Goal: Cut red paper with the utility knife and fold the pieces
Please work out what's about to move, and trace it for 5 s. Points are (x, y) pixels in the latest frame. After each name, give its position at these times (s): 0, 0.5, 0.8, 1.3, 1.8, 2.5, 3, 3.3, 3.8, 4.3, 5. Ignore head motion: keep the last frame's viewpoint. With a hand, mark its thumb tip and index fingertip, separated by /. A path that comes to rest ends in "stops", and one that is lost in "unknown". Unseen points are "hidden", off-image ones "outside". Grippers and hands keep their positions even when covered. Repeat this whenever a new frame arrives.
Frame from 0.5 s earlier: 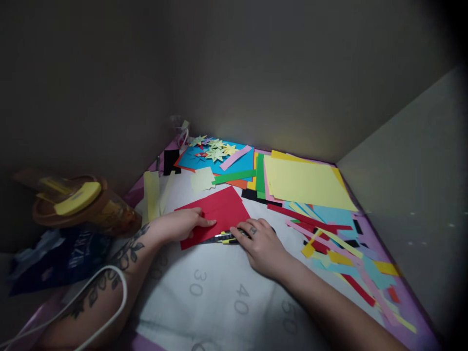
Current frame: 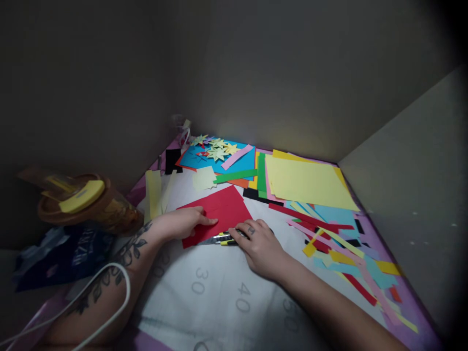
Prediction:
red paper sheet: (219, 212) (218, 213) (219, 213) (217, 218) (213, 214) (223, 209) (244, 191) (243, 193) (240, 200) (215, 193) (210, 195)
black and yellow utility knife: (227, 239) (223, 243) (226, 257) (313, 226) (312, 224) (332, 232) stops
right hand: (245, 243)/(230, 230) (240, 248)/(224, 234) (250, 251)/(231, 242) (333, 232)/(319, 219) (323, 227)/(317, 206) (297, 227)/(289, 213) (247, 194)/(246, 181) (246, 194)/(240, 184) (242, 199)/(236, 192) (231, 205)/(237, 213) (225, 224)/(230, 200)

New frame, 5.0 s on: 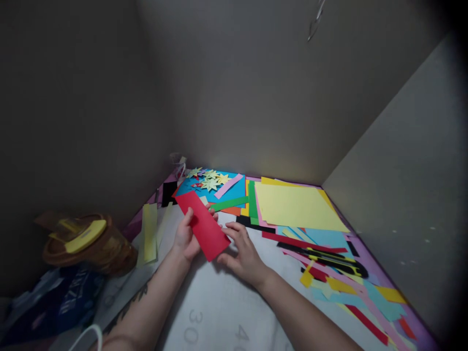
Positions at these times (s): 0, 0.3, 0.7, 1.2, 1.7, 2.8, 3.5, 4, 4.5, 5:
red paper sheet: (203, 226) (203, 227) (199, 223) (206, 229) (227, 247) (226, 229) (220, 248) (222, 248) (216, 241) (206, 232)
left hand: (195, 208)/(210, 206) (194, 208)/(211, 208) (191, 207)/(207, 206) (199, 211)/(215, 212) (213, 218)/(230, 220) (227, 230)/(235, 224) (215, 223)/(222, 218) (217, 223)/(223, 214) (208, 215)/(217, 214) (201, 217)/(206, 213)
right hand: (219, 256)/(222, 230) (218, 262)/(219, 237) (224, 248)/(223, 233) (232, 251)/(225, 238) (251, 263)/(241, 262) (248, 247)/(249, 253) (249, 254)/(240, 243) (233, 257)/(231, 255) (234, 283)/(234, 250) (226, 272)/(230, 246)

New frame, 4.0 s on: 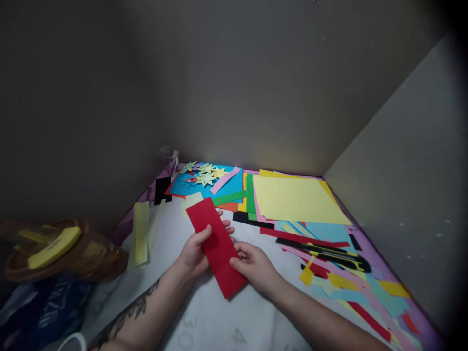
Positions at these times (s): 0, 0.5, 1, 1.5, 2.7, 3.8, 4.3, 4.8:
red paper sheet: (216, 248) (210, 242) (199, 231) (207, 240) (220, 254) (227, 235) stops
left hand: (211, 222)/(218, 211) (201, 213)/(211, 212) (192, 216)/(199, 211) (192, 211)/(207, 211) (209, 220)/(225, 221) (229, 235)/(232, 223) (234, 242)/(232, 226) (234, 243)/(232, 230)
right hand: (228, 257)/(226, 254) (229, 286)/(229, 251) (221, 272)/(225, 245) (228, 282)/(229, 255) (244, 269)/(234, 269) (242, 250)/(247, 252) (242, 246)/(247, 250) (242, 242)/(245, 241)

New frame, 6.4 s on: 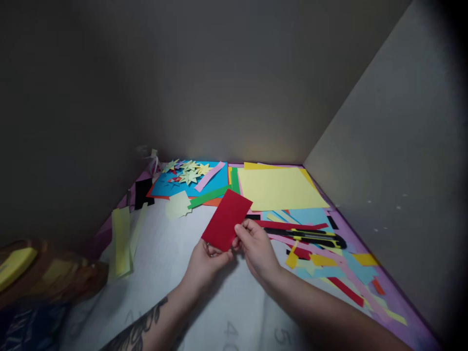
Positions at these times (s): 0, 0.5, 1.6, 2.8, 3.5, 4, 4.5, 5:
red paper sheet: (227, 219) (230, 219) (225, 243) (222, 223) (220, 235) stops
left hand: (237, 254)/(231, 241) (213, 234)/(207, 233) (212, 244)/(215, 239) (214, 236)/(211, 241) (215, 237)/(206, 223) (219, 241)/(215, 240) stops
right hand: (236, 223)/(239, 232) (239, 221)/(242, 230) (244, 239)/(234, 237) (232, 231)/(237, 239) (231, 238)/(238, 236) (231, 236)/(239, 224) (229, 238)/(234, 233) (233, 235)/(235, 239)

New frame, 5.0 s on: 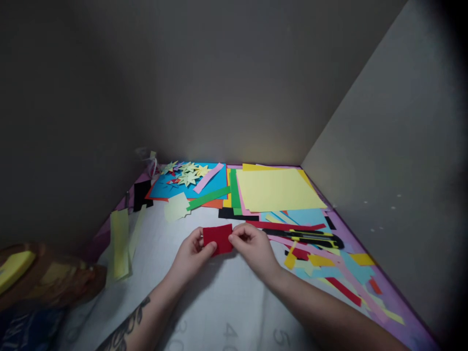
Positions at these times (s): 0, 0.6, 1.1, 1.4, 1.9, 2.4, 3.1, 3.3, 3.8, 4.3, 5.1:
red paper sheet: (218, 239) (217, 243) (218, 245) (220, 249) (216, 240) (221, 249) (224, 248) (221, 247) (221, 243) (224, 247) (224, 250)
left hand: (220, 242)/(215, 240) (220, 243)/(218, 239) (220, 247)/(217, 245) (219, 250)/(218, 249) (216, 246)/(209, 231) (215, 253)/(215, 236) (216, 253)/(213, 231) (216, 251)/(211, 229) (217, 249)/(211, 230) (219, 250)/(219, 234) (220, 250)/(217, 234)
right hand: (232, 236)/(234, 240) (229, 237)/(235, 241) (232, 238)/(229, 229) (233, 240)/(229, 235) (233, 238)/(231, 225) (228, 240)/(224, 246) (231, 236)/(230, 244) (234, 235)/(232, 234) (232, 238)/(231, 243) (233, 235)/(234, 242) (231, 234)/(233, 235)

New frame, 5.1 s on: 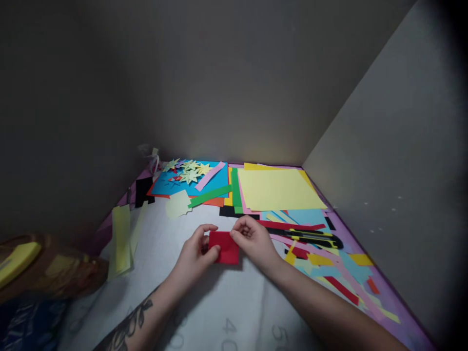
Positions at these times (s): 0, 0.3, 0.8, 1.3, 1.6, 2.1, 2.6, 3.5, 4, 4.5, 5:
red paper sheet: (224, 247) (223, 247) (219, 243) (219, 243) (220, 232) (218, 232) (226, 241) (231, 254) (231, 251) (226, 230) (226, 230)
left hand: (220, 247)/(218, 232) (220, 247)/(216, 231) (221, 242)/(211, 228) (222, 246)/(213, 227) (224, 243)/(214, 232) (211, 232)/(207, 229) (218, 243)/(218, 241) (224, 249)/(225, 248) (222, 244)/(222, 247) (220, 240)/(218, 241) (217, 240)/(213, 223)
right hand: (232, 232)/(234, 233) (230, 236)/(225, 234) (233, 238)/(232, 232) (230, 236)/(232, 239) (232, 228)/(235, 234) (225, 242)/(233, 245) (230, 238)/(225, 227) (231, 237)/(230, 244) (232, 231)/(228, 235) (236, 224)/(232, 214) (235, 233)/(224, 224)

